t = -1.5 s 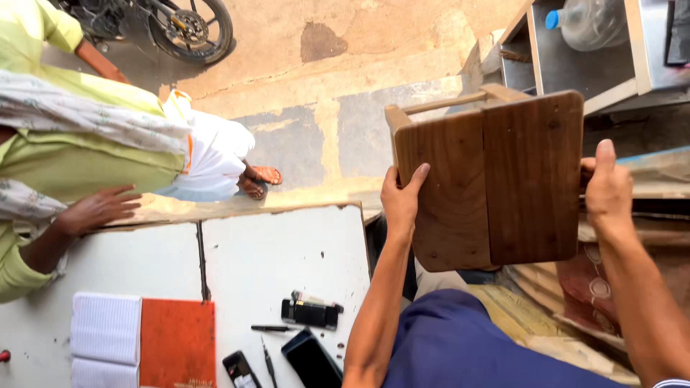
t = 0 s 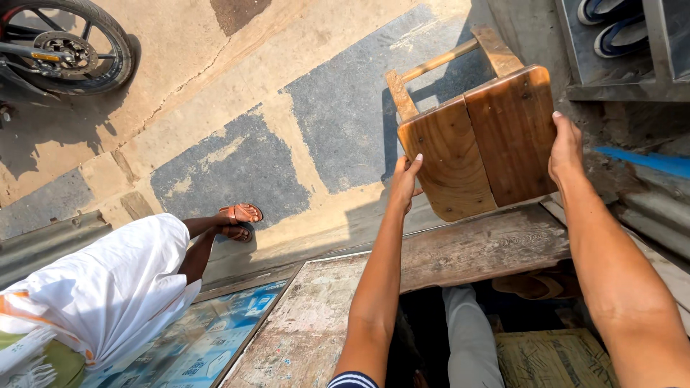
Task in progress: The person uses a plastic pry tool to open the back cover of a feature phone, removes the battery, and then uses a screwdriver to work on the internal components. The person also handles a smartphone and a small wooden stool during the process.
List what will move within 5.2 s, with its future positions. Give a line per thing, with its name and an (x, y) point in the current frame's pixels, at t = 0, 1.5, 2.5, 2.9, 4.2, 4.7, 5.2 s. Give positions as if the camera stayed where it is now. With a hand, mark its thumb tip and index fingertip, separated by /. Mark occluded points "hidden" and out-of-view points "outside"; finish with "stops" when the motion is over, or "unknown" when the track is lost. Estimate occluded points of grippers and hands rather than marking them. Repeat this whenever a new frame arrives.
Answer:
small wooden stool with two-plank seat: (478, 140) outside stops
left hand: (419, 155)/(415, 155) outside outside outside outside outside outside
right hand: (558, 113)/(544, 115) outside outside outside outside outside outside

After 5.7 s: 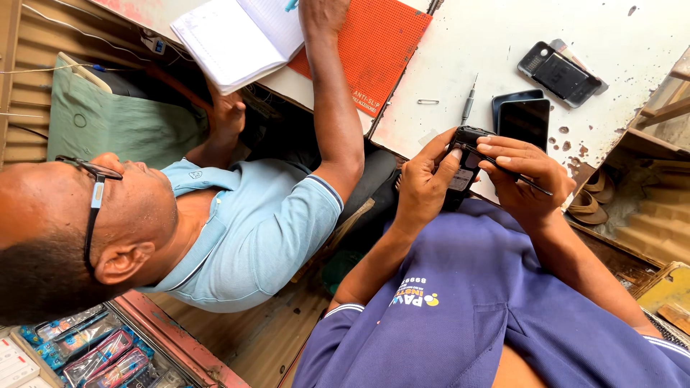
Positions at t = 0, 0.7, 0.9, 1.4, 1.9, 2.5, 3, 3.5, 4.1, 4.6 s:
black feature phone with open back: (461, 167) (463, 165) (462, 166) (462, 166) (466, 169) (478, 178) (478, 180) (485, 178) (480, 189) (463, 210)
thin black pry tool: (511, 172) (514, 170) (513, 169) (513, 169) (512, 165) (547, 182) (544, 192) (554, 182) (606, 130) (579, 139)
stack of black smartphones: (522, 131) (522, 131) (522, 131) (522, 131) (522, 131) (522, 131) (522, 131) (522, 131) (522, 131) (537, 118)
left hand: (459, 149)/(465, 127) (460, 150)/(469, 128) (459, 150)/(467, 128) (459, 149)/(466, 131) (462, 153)/(471, 134) (469, 166)/(483, 141) (471, 166)/(485, 144) (474, 166)/(482, 143) (471, 170)/(481, 156) (459, 192)/(468, 178)
right hand: (479, 161)/(503, 154) (483, 161)/(506, 155) (482, 162)/(506, 155) (481, 161)/(505, 156) (495, 166)/(524, 157) (512, 169)/(534, 166) (506, 172)/(527, 171) (508, 166)/(529, 162) (584, 134)/(589, 125) (505, 159)/(568, 120)

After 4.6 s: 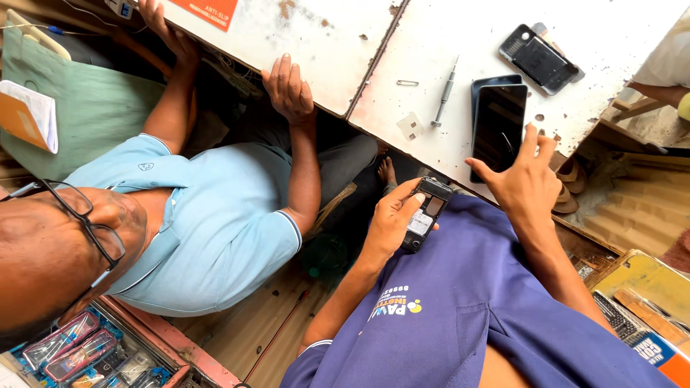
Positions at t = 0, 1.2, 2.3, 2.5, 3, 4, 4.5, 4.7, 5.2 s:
black feature phone with open back: (424, 213) (356, 206) (291, 303) (286, 306) (289, 325) (231, 310) (232, 318) (227, 318) (220, 316)
thin black pry tool: (538, 151) hidden hidden hidden (270, 312) (318, 278) (313, 310) (313, 312) (306, 307)
stack of black smartphones: (498, 127) (340, 113) (212, 327) (186, 367) outside (229, 346) (235, 364) (238, 364) (227, 365)
left hand: (422, 195)/(432, 181) (348, 191)/(358, 176) (282, 292)/(291, 279) (271, 296)/(275, 285) (271, 314)/(268, 299) (217, 309)/(218, 291) (219, 312)/(225, 296) (214, 311)/(221, 296) (206, 313)/(211, 294)
right hand: (472, 163)/(534, 129) (376, 140)/(404, 94) (340, 294)/(337, 238) (310, 331)/(297, 274) (281, 343)/(265, 296) (313, 292)/(311, 276) (296, 324)/(298, 305) (294, 325)/(297, 305) (288, 324)/(292, 304)

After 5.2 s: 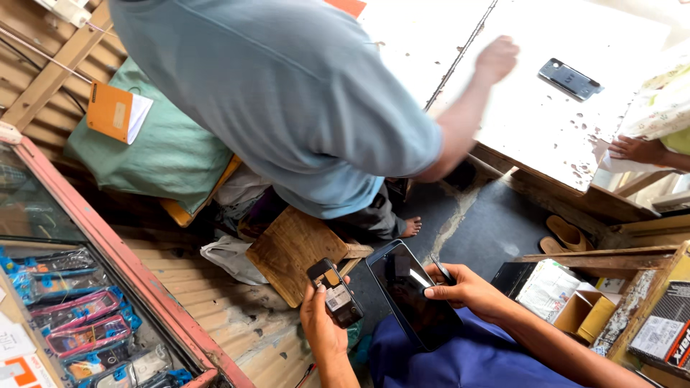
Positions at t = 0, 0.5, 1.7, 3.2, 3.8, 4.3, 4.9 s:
black feature phone with open back: (334, 293) (343, 302) (356, 289) (349, 275) (338, 277) (362, 289) (378, 290)
thin black pry tool: (444, 273) (442, 271) (437, 227) (421, 239) (422, 235) (426, 233) (426, 243)
stack of black smartphones: (413, 294) (414, 297) (417, 255) (409, 274) (409, 273) (411, 268) (409, 275)
left hand: (320, 287)/(323, 267) (330, 295)/(329, 277) (345, 285)/(339, 267) (353, 286)/(338, 262) (343, 285)/(323, 264) (347, 281)/(353, 269) (363, 275)/(375, 269)
right hand: (426, 293)/(417, 280) (429, 293)/(418, 281) (429, 251)/(419, 242) (419, 268)/(406, 260) (421, 264)/(405, 256) (423, 261)/(409, 252) (423, 270)/(409, 259)

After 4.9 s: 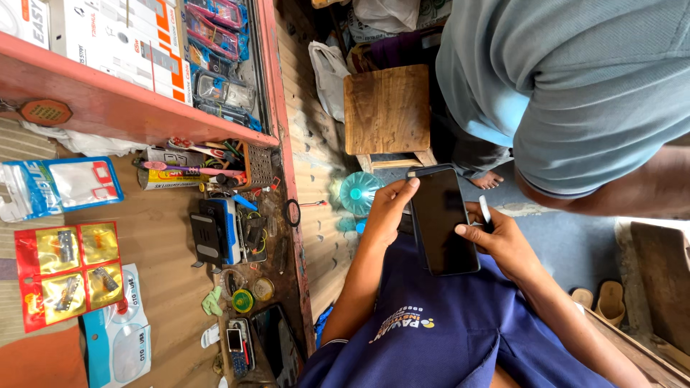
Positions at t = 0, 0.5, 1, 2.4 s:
black feature phone with open back: (410, 203) (397, 203) (404, 209) (311, 112)
thin black pry tool: (486, 216) (483, 228) (482, 229) (438, 239)
stack of black smartphones: (443, 220) (431, 200) (435, 201) (310, 83)
left hand: (415, 182)/(424, 188) (397, 167)/(408, 167) (415, 173)/(422, 171) (287, 59)/(300, 61)
right hand: (460, 229)/(455, 210) (459, 247)/(456, 227) (454, 252)/(461, 236) (430, 232)/(424, 230)

